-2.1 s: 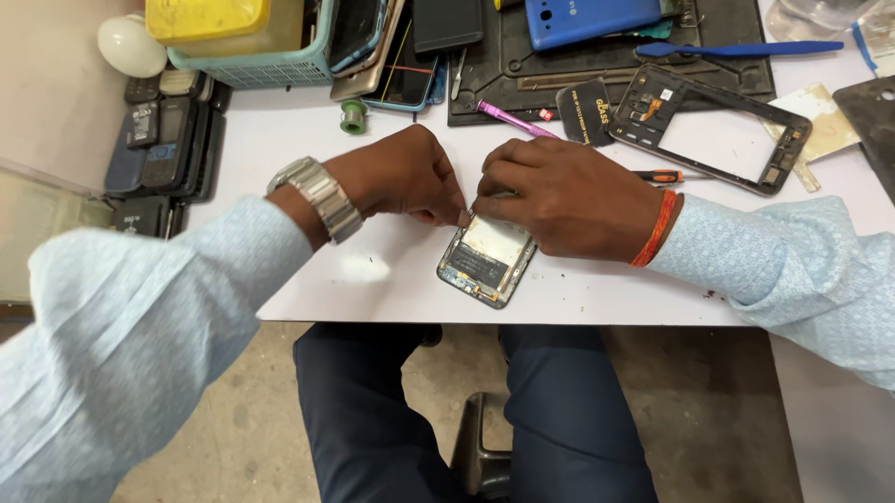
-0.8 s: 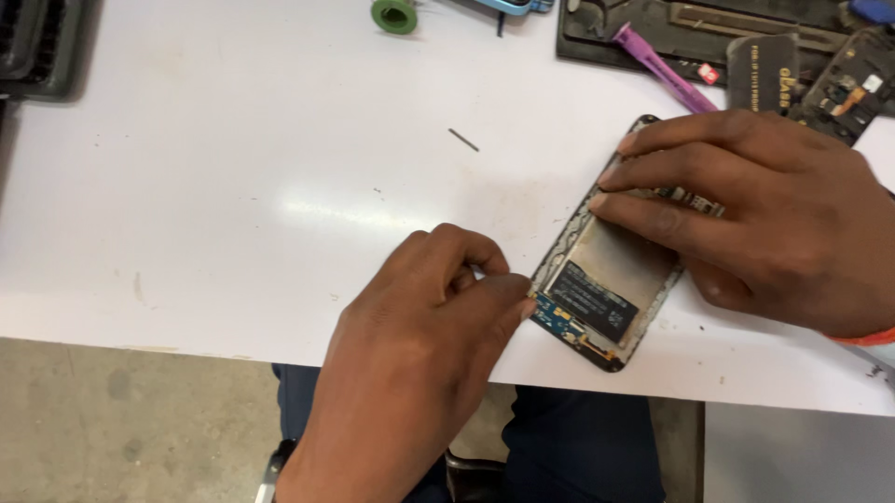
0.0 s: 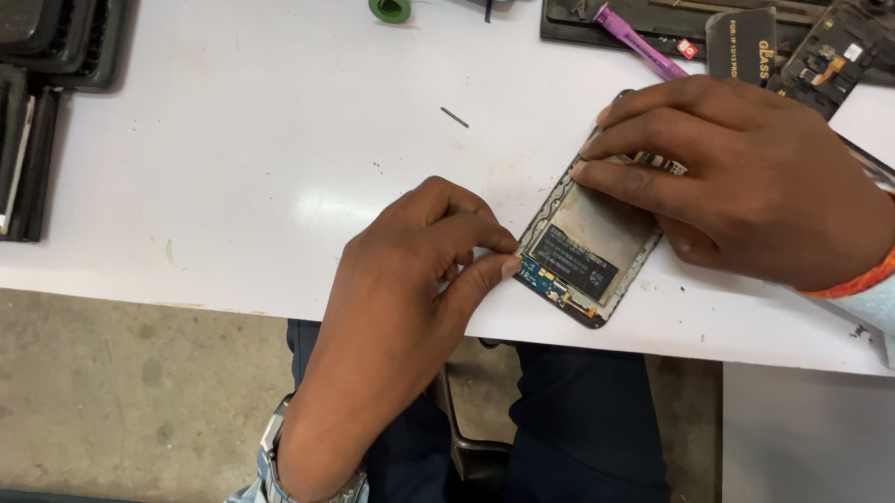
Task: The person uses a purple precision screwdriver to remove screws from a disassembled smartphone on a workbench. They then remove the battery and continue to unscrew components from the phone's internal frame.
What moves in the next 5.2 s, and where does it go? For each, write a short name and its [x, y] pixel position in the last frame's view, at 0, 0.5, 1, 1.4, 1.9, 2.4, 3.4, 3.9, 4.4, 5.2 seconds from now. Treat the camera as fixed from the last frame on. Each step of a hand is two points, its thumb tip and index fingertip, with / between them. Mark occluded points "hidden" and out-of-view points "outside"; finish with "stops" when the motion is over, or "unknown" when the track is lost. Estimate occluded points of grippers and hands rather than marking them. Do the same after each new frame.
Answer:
disassembled smartphone: [604, 217] [606, 227] [611, 234] [609, 238] [613, 245] [598, 270] [595, 261] [591, 270] [594, 269] [624, 222]
thin black antenna cable: [548, 210] [549, 212] [550, 216] [548, 219] [547, 222] [522, 250] [527, 252] [526, 251] [529, 255] [538, 181]
left hand: [507, 262]/[501, 249] [513, 259]/[501, 249] [515, 270]/[511, 253] [516, 269]/[512, 256] [518, 274]/[515, 255] [511, 266]/[499, 253] [521, 273]/[509, 263] [522, 272]/[508, 261] [522, 273]/[508, 259] [471, 203]/[464, 187]
right hand: [647, 198]/[591, 171] [654, 202]/[587, 174] [643, 197]/[590, 174] [641, 197]/[592, 177] [649, 216]/[595, 186] [555, 262]/[541, 235] [560, 256]/[535, 230] [614, 238]/[542, 221] [589, 241]/[543, 222] [786, 232]/[794, 188]

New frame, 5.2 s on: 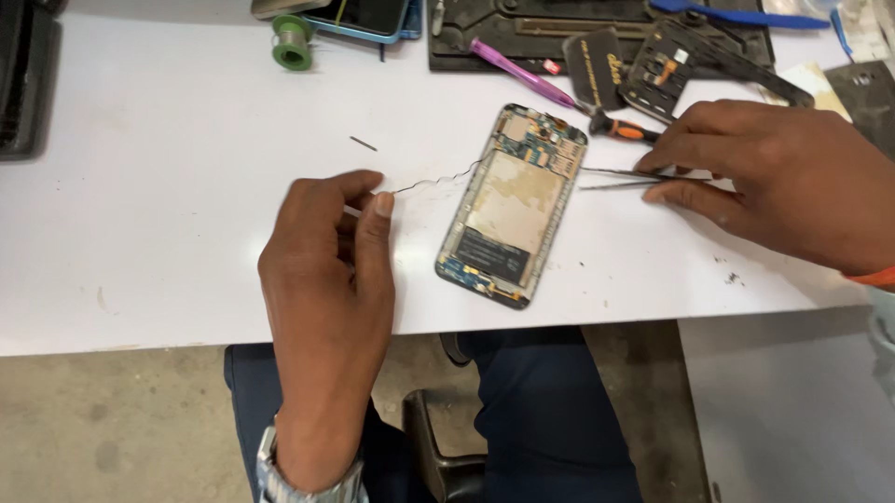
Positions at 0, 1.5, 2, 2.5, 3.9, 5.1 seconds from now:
disassembled smartphone: [512, 205] [532, 197] [483, 190] [484, 178] [483, 170] [489, 179]
purple precision screwdriver: [531, 80] outside [633, 68] [654, 121] [623, 191] [562, 150]
black tweezers: [650, 179] [613, 177] stops
left hand: [381, 205]/[374, 194] [542, 238]/[535, 185] [482, 176]/[467, 169] [489, 154]/[479, 153] [508, 168]/[509, 163] [550, 198]/[530, 170]
right hand: [656, 202]/[656, 166] [565, 29]/outside [600, 70]/[593, 62] [615, 123]/[630, 67] [574, 205]/[585, 165] [556, 186]/[542, 83]

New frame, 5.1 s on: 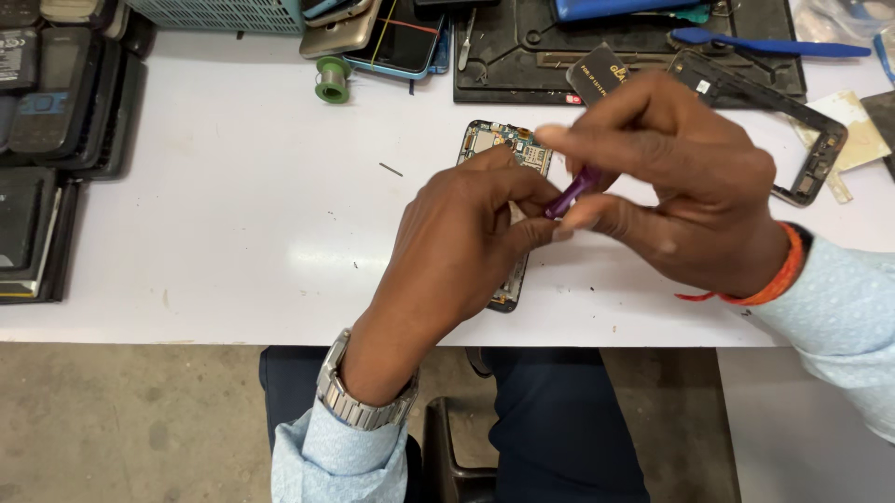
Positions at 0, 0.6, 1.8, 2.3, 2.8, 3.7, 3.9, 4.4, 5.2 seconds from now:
disassembled smartphone: [506, 217] [502, 217] [492, 194] stops
purple precision screwdriver: [576, 191] [563, 197] [583, 204] [593, 193] [601, 183] [588, 160] [614, 136] [574, 196] [592, 144]
left hand: [566, 234]/[547, 207] [560, 229]/[541, 206] [528, 214]/[544, 191] [555, 217]/[538, 195] [556, 213]/[537, 193] [503, 204]/[517, 196] [503, 206]/[510, 199] [504, 196]/[499, 196] [504, 197]/[499, 199]
right hand: [567, 227]/[553, 134] [554, 234]/[539, 145] [562, 224]/[556, 120] [547, 214]/[571, 151] [546, 200]/[558, 106] [575, 167]/[571, 116] [603, 135]/[612, 108] [546, 216]/[537, 194] [587, 153]/[581, 134]

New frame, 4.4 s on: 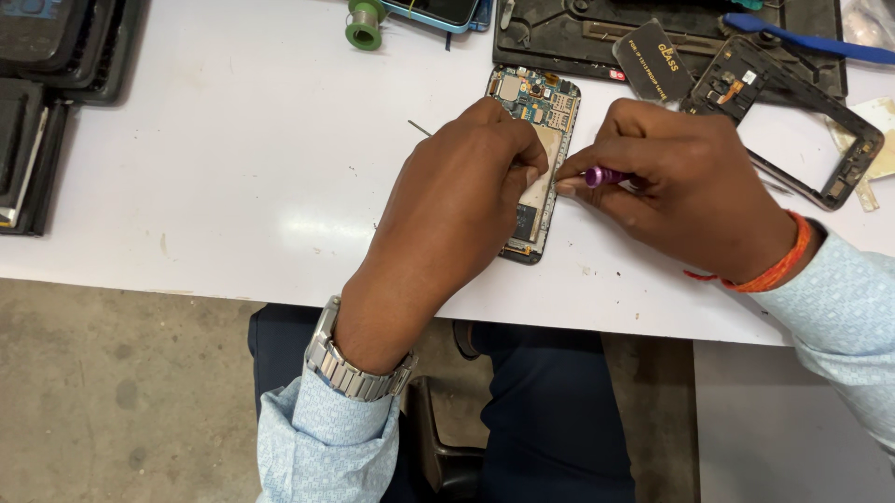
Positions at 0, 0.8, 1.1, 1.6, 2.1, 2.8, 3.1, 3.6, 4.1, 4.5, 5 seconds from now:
purple precision screwdriver: [604, 176] [627, 124] [714, 104] [651, 146] [646, 153] [638, 148] [636, 143] [639, 166] [587, 121] [615, 139] [618, 137]
left hand: [534, 168]/[529, 168] [534, 169]/[528, 171] [533, 172]/[529, 169] [522, 192]/[528, 171] [523, 189]/[529, 172] [559, 207]/[571, 187] [587, 205]/[579, 191] [585, 200]/[586, 202] [585, 177]/[558, 160] [584, 194]/[551, 178] [600, 197]/[562, 178]
right hand: [571, 194]/[565, 171] [621, 134]/[618, 112] [714, 51]/[678, 84] [636, 150]/[648, 132] [632, 159]/[644, 140] [615, 172]/[634, 47] [599, 183]/[641, 48] [582, 199]/[591, 83] [576, 144]/[574, 90] [576, 144]/[591, 104] [566, 132]/[577, 94]

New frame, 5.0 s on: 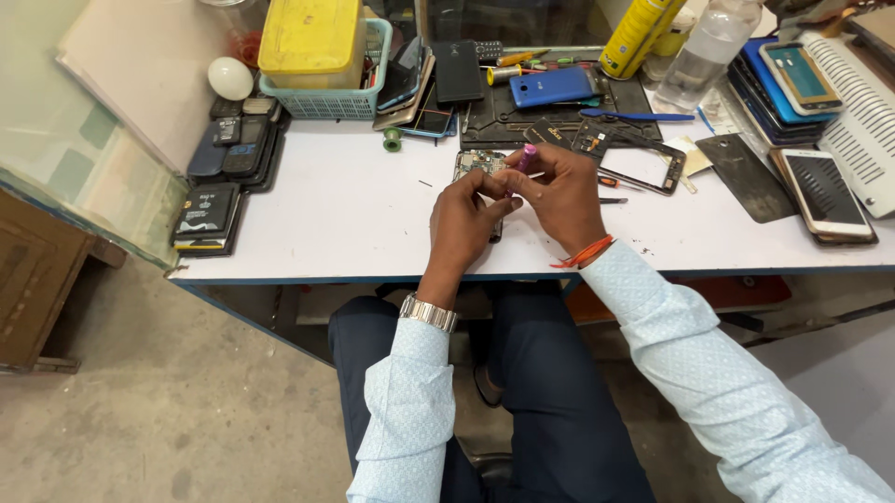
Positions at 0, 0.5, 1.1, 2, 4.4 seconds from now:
purple precision screwdriver: [520, 168] [512, 171] [511, 170] [511, 167] [588, 367]
left hand: [524, 201]/[503, 196] [521, 201]/[502, 195] [517, 199]/[505, 183] [515, 200]/[509, 190] [432, 285]/[420, 293]
right hand: [494, 168]/[497, 153] [490, 185]/[495, 163] [493, 181]/[492, 147] [506, 167]/[504, 144] [559, 348]/[558, 347]

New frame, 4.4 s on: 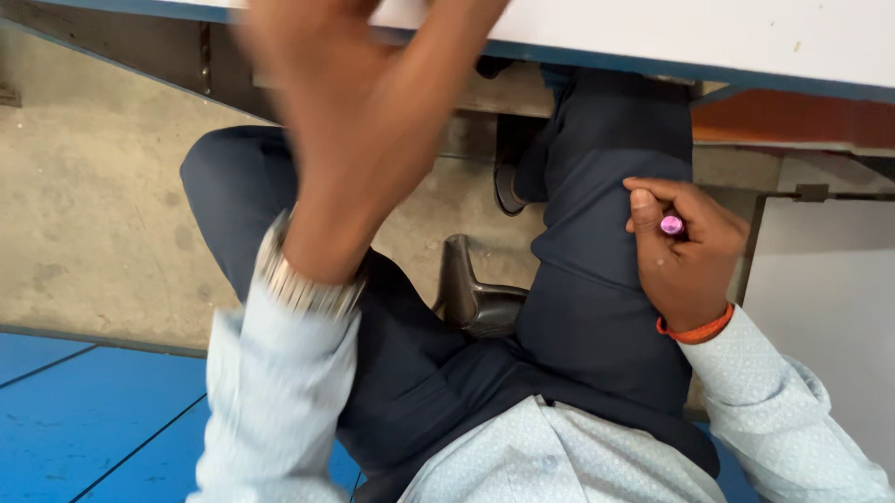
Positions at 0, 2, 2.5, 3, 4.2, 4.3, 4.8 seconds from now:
purple precision screwdriver: [671, 225] [438, 233] [439, 234] hidden outside outside outside
right hand: [634, 186]/[633, 184] [430, 243]/[434, 238] [425, 243]/[434, 239] [367, 229]/[369, 227] outside outside outside

